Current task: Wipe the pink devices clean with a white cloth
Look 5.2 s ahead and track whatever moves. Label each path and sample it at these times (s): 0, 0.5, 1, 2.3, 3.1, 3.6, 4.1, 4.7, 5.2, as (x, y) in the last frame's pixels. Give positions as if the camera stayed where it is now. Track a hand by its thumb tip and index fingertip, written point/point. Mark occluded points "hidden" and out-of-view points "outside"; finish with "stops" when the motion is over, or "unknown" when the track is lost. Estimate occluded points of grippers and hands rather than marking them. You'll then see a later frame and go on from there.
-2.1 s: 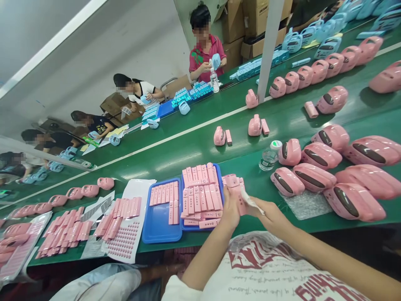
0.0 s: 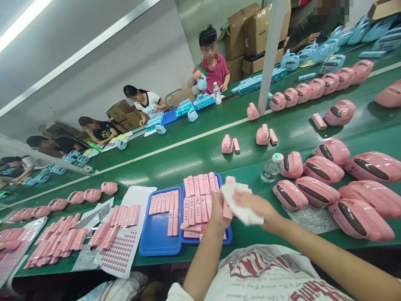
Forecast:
white cloth: (241, 205) (235, 194) (235, 216) (270, 193) (233, 192) (255, 189) (232, 193) (247, 193) hidden
pink stick-shaped device: (229, 199) (235, 214) (228, 193) (250, 201) stops
pink stick-shaped device: hidden hidden hidden hidden (231, 214) (222, 205) (229, 214) (230, 207) (229, 195)
left hand: (215, 185)/(232, 186) (228, 186)/(240, 190) (224, 187)/(236, 191) (201, 212)/(196, 201) (213, 196)/(234, 199) (218, 195)/(225, 198) (224, 193)/(239, 199) (225, 193)/(238, 204) (229, 192)/(234, 190)
right hand: (247, 215)/(234, 202) (238, 212)/(227, 198) (242, 226)/(229, 214) (272, 194)/(271, 194) (233, 213)/(222, 204) (258, 182)/(249, 179) (235, 215)/(228, 199) (247, 191)/(243, 184) unknown

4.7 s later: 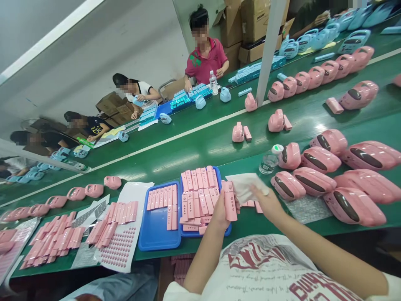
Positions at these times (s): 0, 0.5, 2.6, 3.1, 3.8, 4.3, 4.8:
white cloth: (246, 186) hidden (245, 170) (284, 181) (267, 154) (306, 135) (295, 140)
clear plastic bottle: (270, 160) (270, 160) (270, 160) (270, 160) (267, 169) (272, 159) (271, 163)
pink stick-shaped device: (229, 201) (228, 189) (208, 150) stops
left hand: (224, 187)/(237, 198) (228, 185)/(233, 183) unknown

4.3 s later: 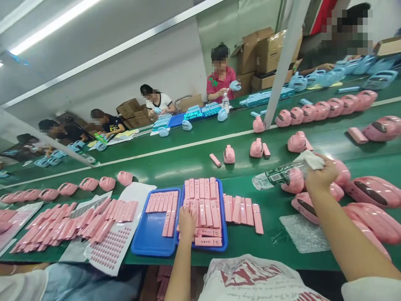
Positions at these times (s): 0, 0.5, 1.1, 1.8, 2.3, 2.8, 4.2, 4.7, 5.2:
white cloth: (310, 160) (299, 162) (285, 166) (233, 219) (235, 193) (247, 200) (235, 224) (265, 216) (297, 209)
clear plastic bottle: (276, 177) (272, 181) (269, 185) stops
pink stick-shaped device: hidden (188, 202) (222, 203) (229, 194) (233, 210) (225, 204) (228, 202) (227, 208) (197, 162)
rounded pink speaker: (308, 204) (308, 204) (308, 204) (308, 204) (308, 204) (308, 204) (308, 204) (288, 204) (271, 204)
left hand: (193, 211)/(191, 209) (192, 206)/(186, 205) (214, 195)/(226, 197) (205, 193)/(232, 192) (224, 191)/(235, 199) (219, 189)/(233, 201) (223, 193)/(234, 206) (229, 210)/(231, 206) (204, 167)/(201, 163)

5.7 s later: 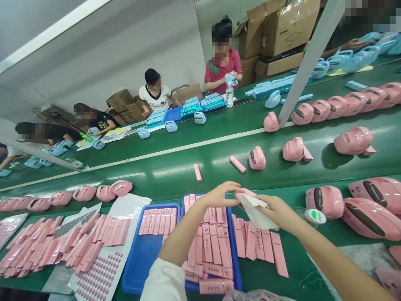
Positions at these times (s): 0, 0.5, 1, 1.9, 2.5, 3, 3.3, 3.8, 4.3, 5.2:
white cloth: (257, 212) (283, 195) (308, 216) (361, 225) outside outside (377, 294) outside outside outside
clear plastic bottle: (308, 217) (308, 217) (308, 217) (325, 239) (337, 254) (350, 229) stops
pink stick-shaped device: hidden hidden (238, 203) (238, 194) (271, 247) hidden hidden hidden outside outside
rounded pink speaker: (249, 200) (234, 197) (206, 164) (215, 163) stops
left hand: (237, 200)/(241, 194) (227, 193)/(226, 190) (209, 161)/(205, 161) (239, 197)/(234, 187) (250, 214)/(256, 216) (322, 269)/(343, 283) unknown
right hand: (254, 205)/(245, 202) (292, 196)/(282, 193) (323, 223)/(305, 204) unknown

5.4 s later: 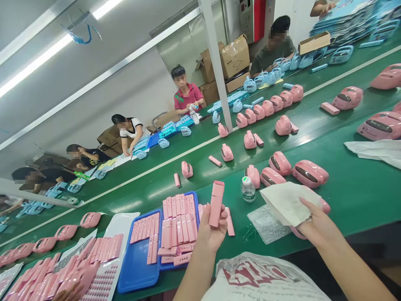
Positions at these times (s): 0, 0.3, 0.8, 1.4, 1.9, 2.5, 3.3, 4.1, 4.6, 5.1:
white cloth: (288, 202) (284, 206) (238, 250) (258, 200) (247, 233) (234, 236) (229, 222) (227, 207) (246, 233) (258, 231)
pink stick-shaped device: (216, 203) (228, 213) (225, 206) (225, 210) (205, 201) (214, 204) hidden (227, 226) (220, 215) (222, 218)
left hand: (210, 202)/(218, 204) (221, 207)/(234, 214) (204, 199)/(227, 207) (228, 210)/(228, 202) (198, 193)/(206, 192) (209, 194)/(219, 198) unknown
right hand: (296, 199)/(291, 190) (289, 202)/(286, 192) (244, 262)/(228, 251) (261, 205)/(251, 196) (252, 230)/(245, 230) (238, 240)/(227, 231) (231, 231)/(220, 222) (228, 222)/(217, 209) (248, 228)/(242, 226) (257, 223)/(255, 218)

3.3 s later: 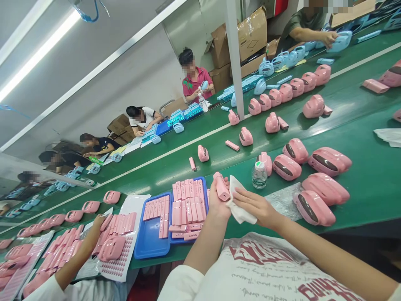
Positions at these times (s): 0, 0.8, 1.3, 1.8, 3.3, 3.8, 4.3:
white cloth: (240, 202) (239, 189) (255, 215) (266, 214) (233, 201) (245, 189) (235, 198)
pink stick-shaped device: hidden (237, 207) (228, 199) (230, 202) hidden hidden hidden
pink stick-shaped device: hidden hidden hidden hidden hidden (230, 201) (234, 212)
right hand: (242, 211)/(231, 203) (240, 202)/(229, 190) (257, 210)/(251, 209) (266, 207)/(265, 203) (239, 218)/(228, 208) (244, 192)/(237, 182) (237, 211)/(229, 197)

